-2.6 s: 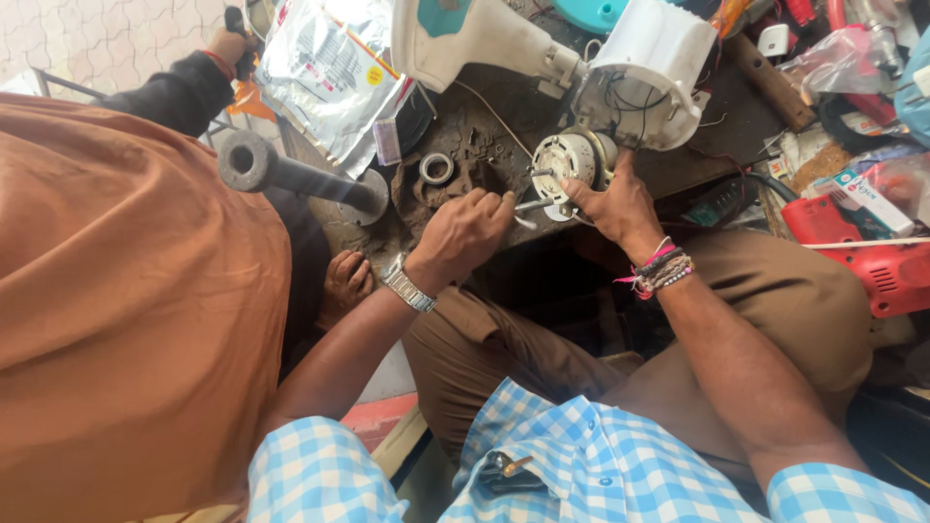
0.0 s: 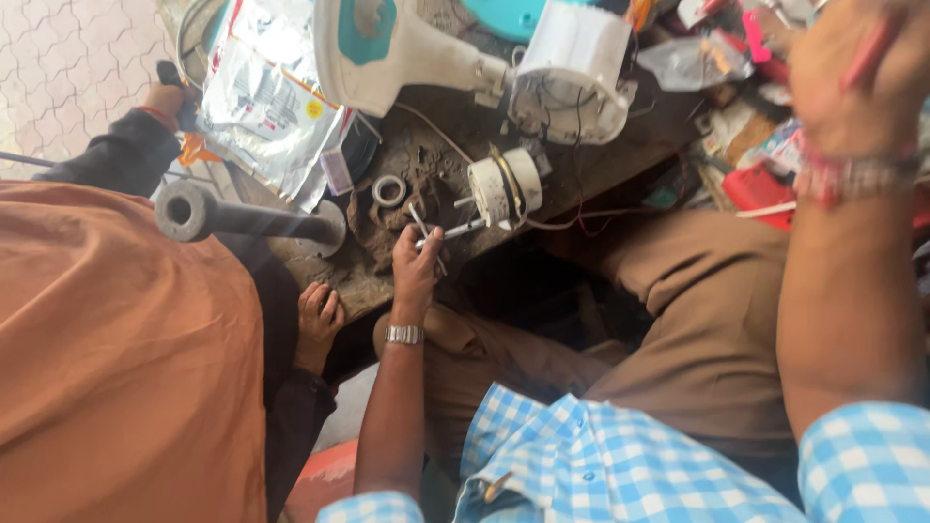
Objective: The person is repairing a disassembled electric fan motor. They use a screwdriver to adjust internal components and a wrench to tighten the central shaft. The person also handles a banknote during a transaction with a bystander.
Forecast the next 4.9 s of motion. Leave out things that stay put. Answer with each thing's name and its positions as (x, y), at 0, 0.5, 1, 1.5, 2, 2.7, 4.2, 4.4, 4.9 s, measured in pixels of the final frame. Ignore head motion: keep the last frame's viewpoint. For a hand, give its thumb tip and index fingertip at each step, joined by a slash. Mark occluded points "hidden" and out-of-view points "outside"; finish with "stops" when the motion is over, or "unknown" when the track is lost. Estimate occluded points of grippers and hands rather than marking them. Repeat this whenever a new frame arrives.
white fan motor: (506, 186) (503, 183) (487, 200) (482, 191) (478, 194) (512, 173) (521, 166) (520, 166) (513, 170)
metal T-handle socket wrench: (448, 234) (452, 228) (431, 233) (437, 235) (432, 235) (454, 220) (467, 218) (469, 213) (456, 222)
red-handled pliers: hidden (576, 269) (562, 250) (557, 238) (559, 235) (564, 248) (571, 244) (567, 245) (562, 247)
left hand: (439, 229)/(437, 234) (442, 222)/(438, 229) (441, 223)/(439, 230) (435, 225)/(438, 230) (434, 226)/(438, 232) (440, 225)/(443, 226) (444, 228)/(452, 195) (451, 226)/(452, 198) (445, 245)/(442, 204)

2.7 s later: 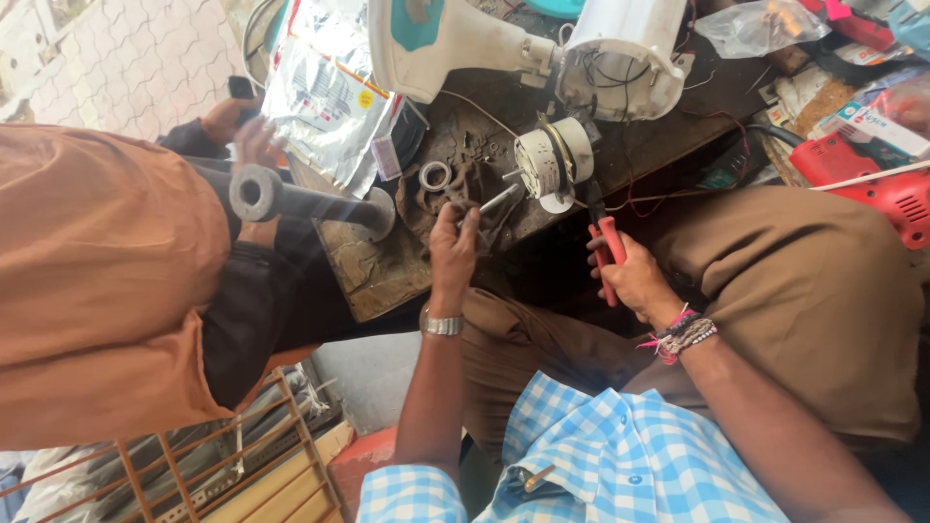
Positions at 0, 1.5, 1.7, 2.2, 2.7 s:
left hand: (477, 208)/(479, 210) (481, 211)/(490, 177) (488, 209)/(491, 181) (481, 229)/(479, 187) (472, 194)/(473, 217)

